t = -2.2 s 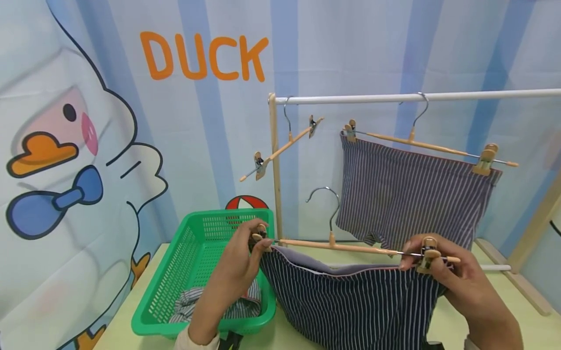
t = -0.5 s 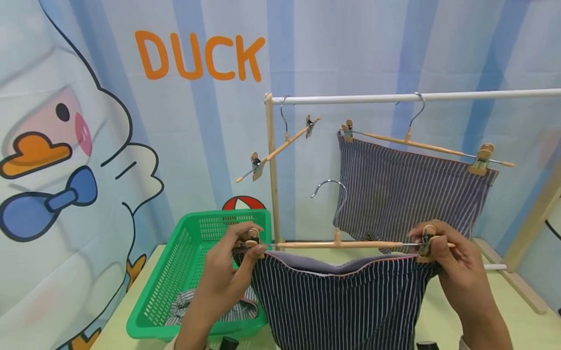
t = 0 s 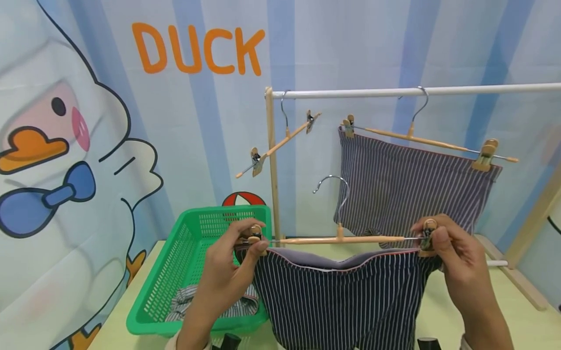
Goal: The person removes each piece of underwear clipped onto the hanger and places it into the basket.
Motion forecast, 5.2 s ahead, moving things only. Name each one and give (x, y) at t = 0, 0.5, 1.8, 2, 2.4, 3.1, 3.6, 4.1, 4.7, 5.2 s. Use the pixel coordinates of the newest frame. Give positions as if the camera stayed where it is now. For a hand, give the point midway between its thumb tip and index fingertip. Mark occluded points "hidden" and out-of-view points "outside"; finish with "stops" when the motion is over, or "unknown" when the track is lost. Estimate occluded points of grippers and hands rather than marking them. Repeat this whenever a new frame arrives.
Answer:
navy striped underwear: (345, 301) (345, 301) (347, 299) (346, 299) (347, 300) (342, 305) (294, 307) (293, 307) stops
right hand: (412, 225) (415, 227) (418, 223) (419, 222) (419, 222) (416, 221) (417, 222) (414, 222) (400, 216) (375, 238)

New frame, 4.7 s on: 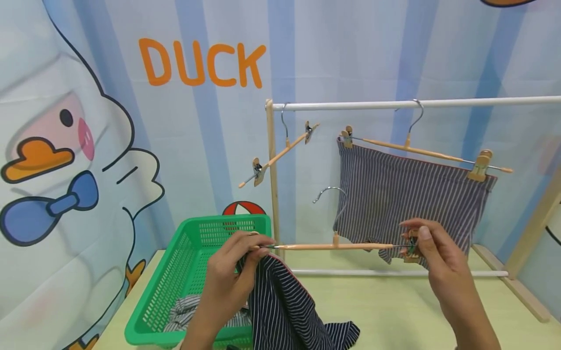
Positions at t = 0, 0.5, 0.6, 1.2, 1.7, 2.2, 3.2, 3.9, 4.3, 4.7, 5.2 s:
navy striped underwear: (289, 313) (289, 313) (288, 314) (289, 316) (289, 315) (287, 315) (289, 319) (289, 319) (293, 325) (314, 335) (314, 335)
wooden clip hanger: (337, 246) (336, 250) (338, 257) (342, 265) (344, 261) (344, 262) (345, 268) stops
left hand: (270, 240) (273, 242) (275, 244) (278, 248) (278, 239) (276, 242) (279, 251) stops
right hand: (398, 224) (374, 246) (369, 251) (360, 266) (363, 263) (364, 263) (365, 268) stops

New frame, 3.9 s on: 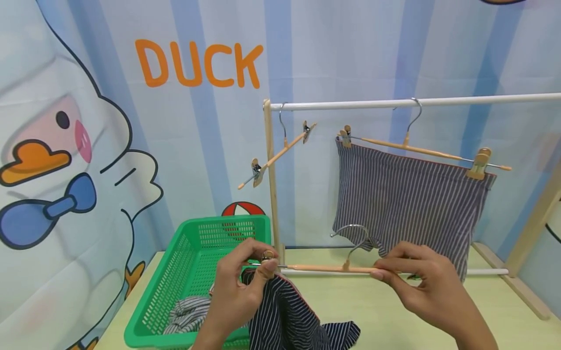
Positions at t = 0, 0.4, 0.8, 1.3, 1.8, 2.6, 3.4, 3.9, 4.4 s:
navy striped underwear: (288, 320) (294, 326) (318, 342) stops
wooden clip hanger: (345, 268) (346, 268) (344, 269) (344, 267) (339, 258) (338, 252) (340, 242) (352, 225) (355, 212)
left hand: (278, 253) (278, 252) (277, 251) (276, 250) (272, 246) (270, 242) (264, 227) (271, 234) (286, 240)
right hand: (367, 268) (367, 268) (366, 269) (365, 267) (378, 246) (386, 251) (397, 248) (407, 237) (409, 230)

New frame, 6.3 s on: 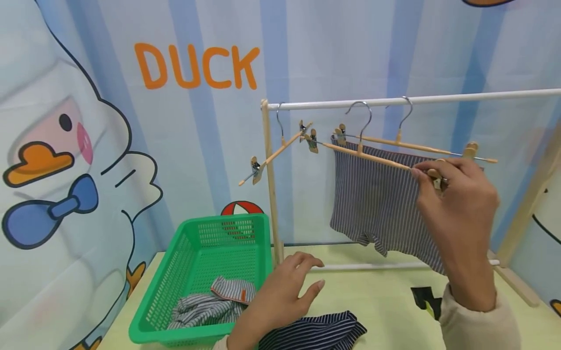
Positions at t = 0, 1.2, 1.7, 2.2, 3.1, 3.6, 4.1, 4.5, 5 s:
navy striped underwear: (319, 332) (319, 332) (319, 332) (324, 332) (330, 332) (334, 335) (338, 339) (330, 331) (329, 328)
wooden clip hanger: (360, 154) (360, 133) (369, 137) (371, 135) (380, 131) (378, 132) (367, 136) (360, 146) (357, 147)
left hand: (320, 266) (322, 302) (322, 316) unknown
right hand: (409, 168) (405, 144) (417, 147) (417, 146) (428, 145) (419, 144) (404, 145) (396, 149) (387, 155)

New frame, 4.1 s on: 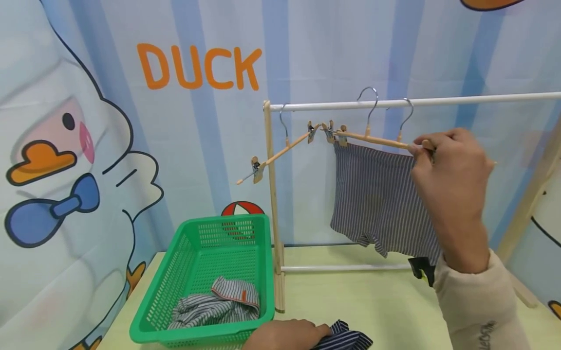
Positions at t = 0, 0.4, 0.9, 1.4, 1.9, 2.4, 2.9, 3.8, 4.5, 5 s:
navy striped underwear: (343, 337) (339, 326) (340, 319) (341, 313) (341, 310) (330, 307) (325, 302) (280, 281) (254, 274) (242, 277)
wooden clip hanger: (368, 137) (361, 148) (358, 148) (360, 148) (359, 148) (356, 147) (348, 148) (342, 151) (347, 151) (347, 151)
left hand: (323, 334) (325, 327) (328, 319) (326, 309) (326, 301) (320, 296) (315, 293) (278, 255) (253, 243) (240, 244)
right hand: (405, 147) (397, 150) (389, 156) (388, 152) (391, 152) (389, 160) (373, 173) (353, 171) (360, 170) (367, 170)

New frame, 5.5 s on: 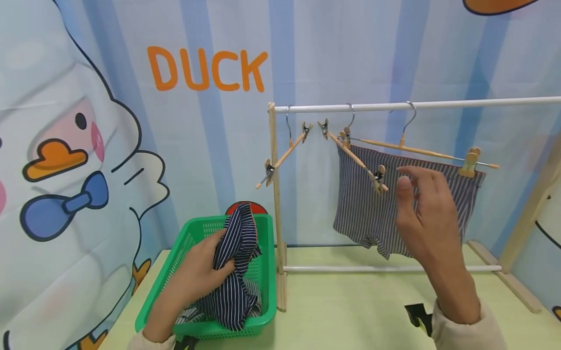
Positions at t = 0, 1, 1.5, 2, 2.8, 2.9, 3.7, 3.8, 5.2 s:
navy striped underwear: (235, 269) (236, 266) (231, 268) (241, 293) stops
gray-purple striped boxer briefs: (386, 208) (386, 208) (386, 208) (386, 208) (386, 208) (386, 208) (386, 208) (386, 208) (397, 212)
left hand: (234, 238) (232, 237) (228, 238) (231, 241) (237, 242) (238, 243) (248, 244) (251, 243) (295, 246)
right hand: (390, 174) (424, 176) (439, 172) (445, 174) (468, 165) (471, 162) (467, 157) (465, 158) (440, 157)

